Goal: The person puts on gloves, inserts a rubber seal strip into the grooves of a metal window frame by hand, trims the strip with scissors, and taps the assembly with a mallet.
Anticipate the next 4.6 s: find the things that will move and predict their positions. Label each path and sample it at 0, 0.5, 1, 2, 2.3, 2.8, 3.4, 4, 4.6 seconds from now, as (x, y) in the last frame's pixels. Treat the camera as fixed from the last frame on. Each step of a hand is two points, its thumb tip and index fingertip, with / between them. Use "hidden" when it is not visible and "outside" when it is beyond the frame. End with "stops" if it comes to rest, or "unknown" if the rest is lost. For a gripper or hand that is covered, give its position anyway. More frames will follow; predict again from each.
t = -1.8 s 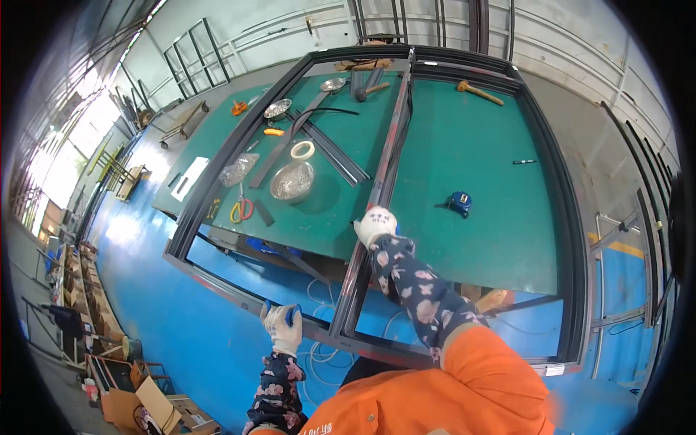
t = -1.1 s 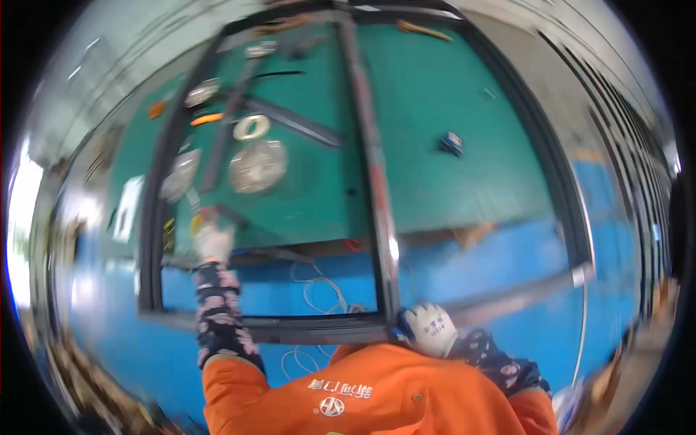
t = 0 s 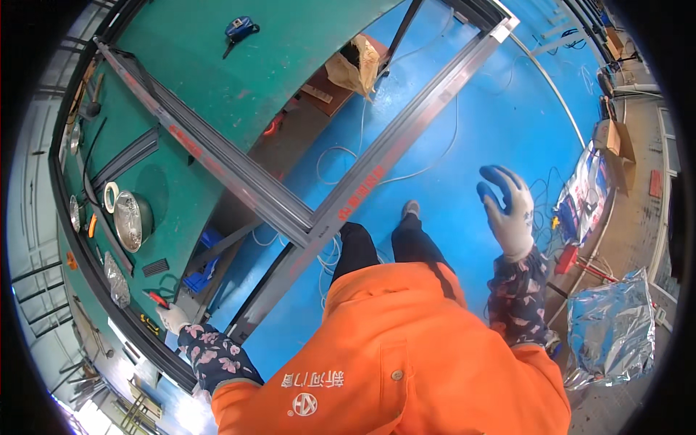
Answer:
scissors with red and yellow handles: (158, 299) (228, 307) (642, 122) (560, 60) (528, 20) outside outside outside outside
black rubber seal strip: (141, 86) (141, 86) (141, 86) (141, 86) (141, 86) (141, 86) (141, 86) (141, 86) (155, 83)
left hand: (170, 298)/(156, 292) (191, 309)/(173, 304) (499, 139)/(500, 115) (536, 45)/(532, 33) (463, 2)/outside (374, 9)/(336, 13) (386, 67)/(382, 93) (407, 36)/(416, 55) (432, 13)/(436, 27)
right hand: (475, 198)/(481, 174) (509, 210)/(511, 194) (511, 202)/(506, 178) (549, 55)/(539, 50) (516, 18)/(509, 14) outside outside outside (171, 102)/(154, 117)

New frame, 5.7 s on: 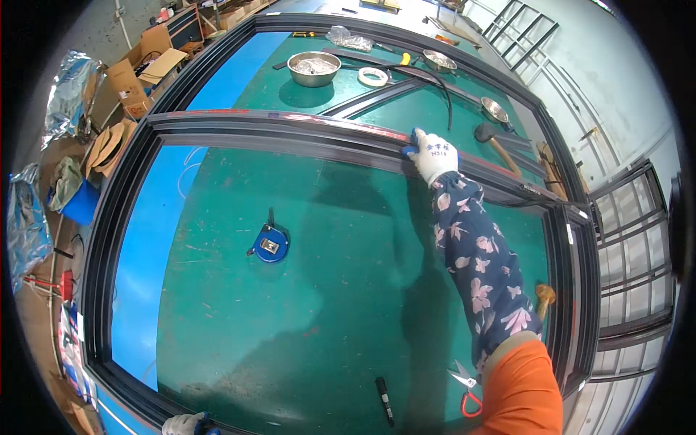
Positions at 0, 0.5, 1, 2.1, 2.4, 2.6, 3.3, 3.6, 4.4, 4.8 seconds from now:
black rubber seal strip: (435, 165) (429, 155) (426, 150) (457, 158) (450, 155) (442, 146) (470, 155) (459, 158) (490, 167) (485, 163)
left hand: (208, 428)/(200, 414) (193, 430)/(187, 420) outside/(206, 421) (191, 421)/(185, 409) (187, 424)/(182, 411) (188, 420)/(184, 406) (168, 408)/(163, 396) (189, 420)/(182, 407) (169, 398)/(161, 389) (162, 370)/(153, 360)
right hand: (409, 154)/(418, 140) (403, 146)/(413, 139) (394, 137)/(405, 126) (434, 155)/(443, 142) (422, 150)/(433, 141) (408, 146)/(420, 138) (439, 152)/(454, 147) (430, 151)/(444, 143) (465, 163)/(472, 153) (452, 155)/(467, 152)

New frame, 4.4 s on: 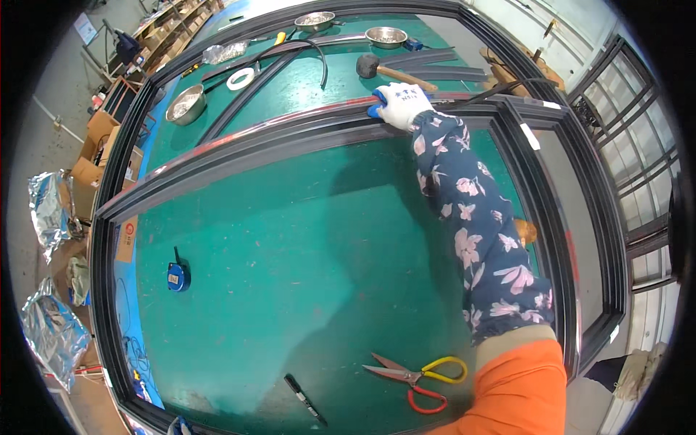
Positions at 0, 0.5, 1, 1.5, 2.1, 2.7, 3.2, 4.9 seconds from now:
scissors with red and yellow handles: (413, 380) (413, 380) (413, 380) (413, 380) (419, 325) (444, 292) (521, 171) (497, 115)
black rubber seal strip: (400, 105) (389, 104) (417, 100) (420, 101) (420, 101) (420, 101) (420, 101) (442, 110)
left hand: (195, 421)/(189, 415) (182, 399)/(176, 393) (185, 422)/(179, 419) (206, 423)/(202, 421) (195, 373)/(191, 375) (275, 383)/(261, 377) (484, 312)/(475, 296) unknown
right hand: (370, 114)/(381, 99) (348, 114)/(371, 100) (388, 105)/(393, 93) (393, 270)/(378, 245) (434, 336)/(432, 306) (443, 297)/(438, 278) (511, 160)/(499, 166) (486, 109)/(495, 126)

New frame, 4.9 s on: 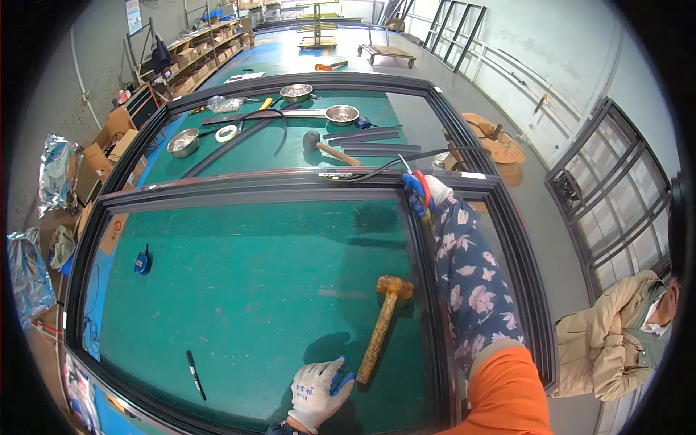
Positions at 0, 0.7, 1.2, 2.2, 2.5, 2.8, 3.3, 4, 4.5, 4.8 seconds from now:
scissors with red and yellow handles: (416, 185) (411, 215) (355, 306) (325, 315) stops
amber mallet with wooden handle: (383, 323) (383, 323) (383, 323) (383, 323) (404, 297) (404, 293) (346, 304) (303, 387) (322, 340) (347, 314)
right hand: (402, 179)/(411, 195) (407, 213)/(406, 225) (360, 313)/(360, 294) (341, 345)/(343, 341) (348, 341)/(353, 337) (348, 331)/(353, 324) (361, 344)/(358, 318) (358, 386)/(356, 366) (377, 376)/(380, 334) (361, 371)/(373, 343)

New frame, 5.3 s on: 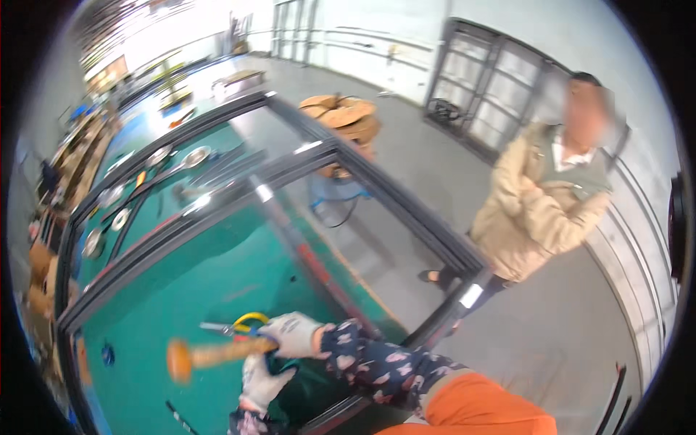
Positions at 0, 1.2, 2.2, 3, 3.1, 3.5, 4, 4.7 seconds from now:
amber mallet with wooden handle: (212, 355) (231, 354) (240, 356) (237, 358) stops
left hand: (290, 376)/(263, 346) (272, 378)/(249, 362) (276, 375)/(258, 362) (280, 377)/(258, 366) stops
right hand: (277, 352)/(269, 339) (267, 363)/(262, 355) (269, 364)/(268, 353) (273, 364)/(266, 351) stops

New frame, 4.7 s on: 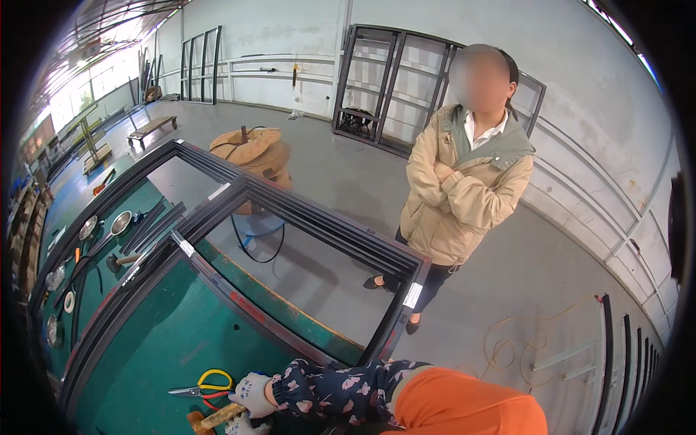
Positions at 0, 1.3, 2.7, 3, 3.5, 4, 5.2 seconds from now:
scissors with red and yellow handles: (202, 390) (202, 390) (251, 413) (247, 414) (247, 412) (245, 410) (240, 417)
amber mallet with wooden handle: (217, 418) (229, 420) (226, 365) (222, 367) (234, 335) (234, 368) (221, 350)
left hand: (267, 424)/(244, 414) (283, 424)/(265, 419) (273, 419)/(248, 409) (274, 419)/(247, 408) (272, 418)/(245, 407) (270, 415)/(243, 405) outside
right hand: (254, 415)/(244, 401) (276, 426)/(271, 410) (261, 378)/(263, 352) (259, 387)/(258, 363) (263, 354)/(268, 338) (273, 358)/(267, 354) (247, 374)/(244, 353)

